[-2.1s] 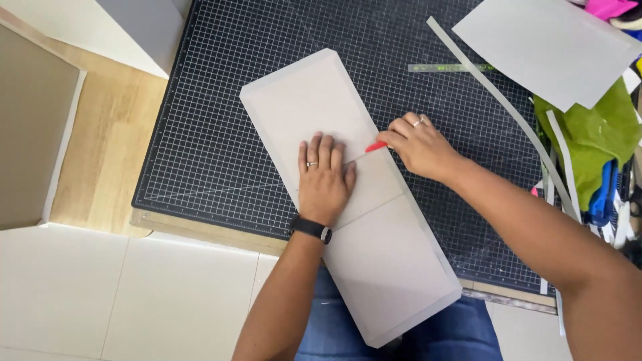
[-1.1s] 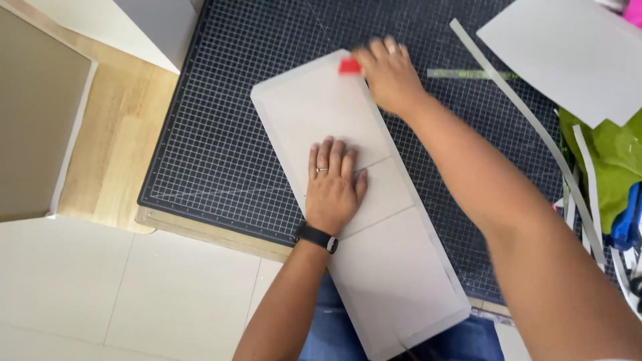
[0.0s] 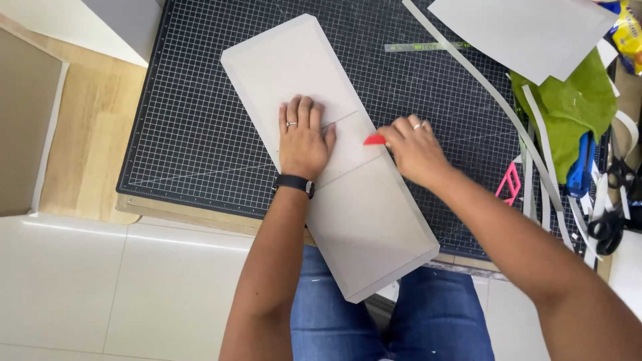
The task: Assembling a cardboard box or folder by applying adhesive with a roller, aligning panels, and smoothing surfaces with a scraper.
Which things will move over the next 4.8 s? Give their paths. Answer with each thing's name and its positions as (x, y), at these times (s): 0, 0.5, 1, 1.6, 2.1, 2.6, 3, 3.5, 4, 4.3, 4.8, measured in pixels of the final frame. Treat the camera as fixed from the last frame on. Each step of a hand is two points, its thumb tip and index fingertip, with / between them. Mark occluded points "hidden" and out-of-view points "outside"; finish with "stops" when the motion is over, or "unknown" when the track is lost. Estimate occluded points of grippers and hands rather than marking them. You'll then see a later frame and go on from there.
creased grey cardboard cover panel: (333, 160) (334, 159) (333, 159) (333, 159) (325, 139) (316, 138) stops
red plastic scraper: (376, 139) (379, 146) (356, 107) (378, 158) (415, 198) (389, 176) (376, 137) (391, 162) (391, 161) (390, 168) (390, 169)
left hand: (335, 128)/(321, 110) (335, 129)/(321, 109) (335, 129)/(323, 109) (335, 129)/(321, 111) (330, 114)/(318, 95) (350, 149)/(340, 124) stops
right hand: (386, 141)/(379, 137) (388, 144)/(382, 141) (364, 106)/(361, 103) (388, 153)/(383, 149) (426, 200)/(420, 193) (401, 176)/(393, 171) (387, 138)/(381, 131) (402, 169)/(393, 157) (403, 166)/(395, 158) (403, 171)/(394, 164) (406, 173)/(396, 165)

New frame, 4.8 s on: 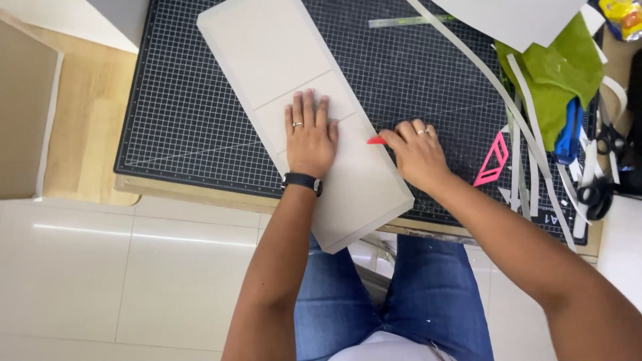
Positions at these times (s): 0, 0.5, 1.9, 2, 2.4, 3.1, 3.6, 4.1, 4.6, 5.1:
red plastic scraper: (378, 140) (385, 139) (398, 163) (380, 128) (405, 189) (407, 187) (371, 122) (360, 108) (369, 111) (366, 121)
right hand: (393, 144)/(383, 136) (400, 142)/(390, 134) (406, 163)/(401, 160) (385, 128)/(384, 122) (413, 190)/(410, 185) (415, 188)/(413, 182) (377, 122)/(376, 117) (371, 108)/(361, 101) (374, 114)/(372, 107) (373, 121)/(370, 114)

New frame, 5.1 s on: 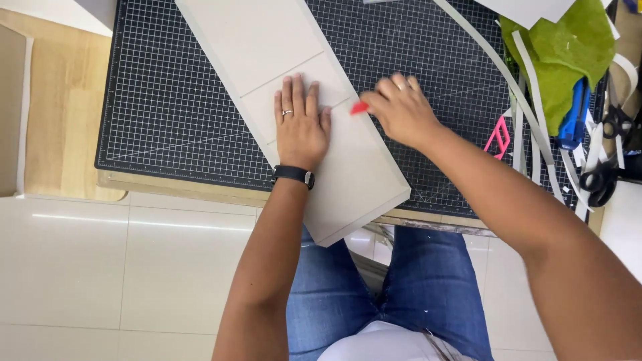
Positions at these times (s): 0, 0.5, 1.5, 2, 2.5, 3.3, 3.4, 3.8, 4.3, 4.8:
creased grey cardboard cover panel: (294, 99) (296, 98) (297, 109) (388, 188) (392, 190) (380, 175) (381, 178) (383, 181) (372, 194) (399, 200)
red plastic scraper: (360, 107) (400, 183) (471, 204) (513, 223) (533, 176) (476, 213) (466, 230) (484, 193) (532, 141) (565, 160)
left hand: (330, 109)/(315, 85) (328, 108)/(315, 82) (316, 275)/(339, 215) (425, 249)/(434, 223) (399, 211)/(382, 246) (415, 212)/(409, 204) (415, 213)/(415, 206) (417, 218)/(411, 209) (406, 226)/(401, 218) (498, 233)/(477, 169)
right hand: (367, 108)/(364, 100) (412, 179)/(401, 175) (463, 198)/(467, 183) (493, 217)/(522, 190) (502, 159)/(532, 124) (443, 196)/(457, 161) (435, 208)/(447, 173) (453, 176)/(464, 143) (511, 145)/(530, 110) (496, 196)/(532, 160)

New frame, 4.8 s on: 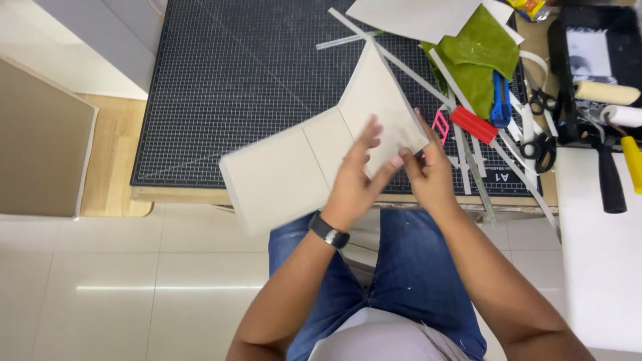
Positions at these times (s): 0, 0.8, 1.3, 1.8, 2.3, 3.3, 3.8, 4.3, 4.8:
creased grey cardboard cover panel: (329, 155) (315, 155) (308, 163) (312, 158) (300, 155) stops
red plastic scraper: (473, 124) (473, 124) (466, 115) (430, 100) (379, 118) (309, 120) (303, 128) (281, 185) (302, 128)
long thin cardboard offcut strip: (413, 74) (413, 74) (413, 74) (357, 77) (281, 77) stops
left hand: (398, 163)/(371, 119) (289, 165)/(283, 140) (290, 175)/(292, 155) (308, 176)/(313, 154) (307, 180)/(303, 168) (305, 201)/(298, 184) (309, 208)/(304, 191) (306, 216)/(303, 203) (302, 219)/(303, 202)
right hand: (406, 146)/(418, 113) (437, 132)/(447, 118) (467, 121)/(475, 106) (437, 109)/(438, 91) (379, 102)/(377, 93) (317, 126)/(304, 108) (308, 135)/(297, 112) (281, 190)/(275, 181) (304, 131)/(293, 117)

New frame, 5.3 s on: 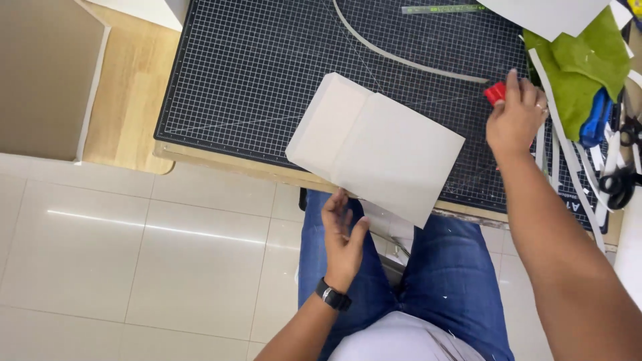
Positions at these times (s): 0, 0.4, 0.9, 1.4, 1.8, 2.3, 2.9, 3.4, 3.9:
creased grey cardboard cover panel: (376, 148) (397, 145) (444, 175) (451, 202) (463, 203) (463, 203) stops
red plastic scraper: (498, 93) (540, 109) stops
left hand: (364, 221)/(341, 195) (394, 200)/(340, 175) (562, 202)/(599, 155) (557, 125)/(589, 103) (580, 131)/(610, 109) (572, 134)/(601, 113) (574, 134)/(603, 113) (577, 133)/(610, 114) (589, 137)/(627, 121)
right hand: (502, 102)/(514, 71) (414, 196)/(427, 148) (534, 191)/(547, 172) (560, 141)/(571, 133) (575, 145)/(583, 148) (574, 148)/(584, 150) (585, 148)/(593, 151) (593, 147)/(596, 151) (567, 145)/(562, 146)

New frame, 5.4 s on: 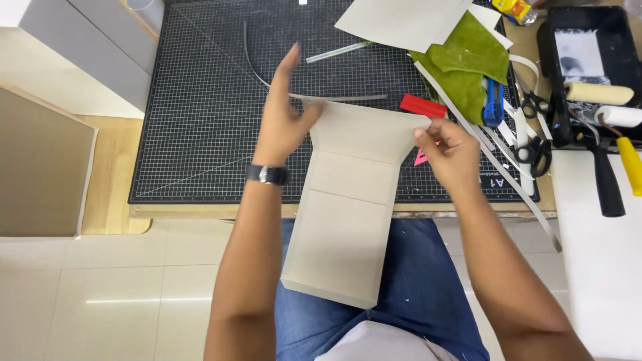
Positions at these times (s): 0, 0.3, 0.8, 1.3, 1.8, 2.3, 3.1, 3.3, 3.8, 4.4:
creased grey cardboard cover panel: (349, 199) (344, 199) (336, 198) (334, 195) (334, 196) (335, 197) (349, 198) (350, 193) (372, 181) (384, 164)
yellow-handled white glue roller: (622, 139) (622, 139) (622, 139) (622, 139) (622, 139) (622, 139) (622, 139) (622, 139) (625, 139) (592, 64)
left hand: (318, 105)/(296, 48) (312, 101)/(308, 93) (309, 105)/(306, 93) (309, 100)/(307, 93) (304, 105)/(305, 96) (306, 105)/(306, 100) (341, 104)/(330, 102) (333, 97)/(322, 95) (365, 88)/(340, 74) (365, 88)/(345, 75)
right hand: (417, 132)/(421, 129) (349, 115)/(348, 85) (333, 93)/(336, 95) (331, 96)/(333, 100) (330, 98)/(332, 102) (331, 101)/(333, 105) (354, 129)/(343, 95) (355, 126)/(367, 66) (616, 160)/(633, 145) (591, 72)/(589, 67)

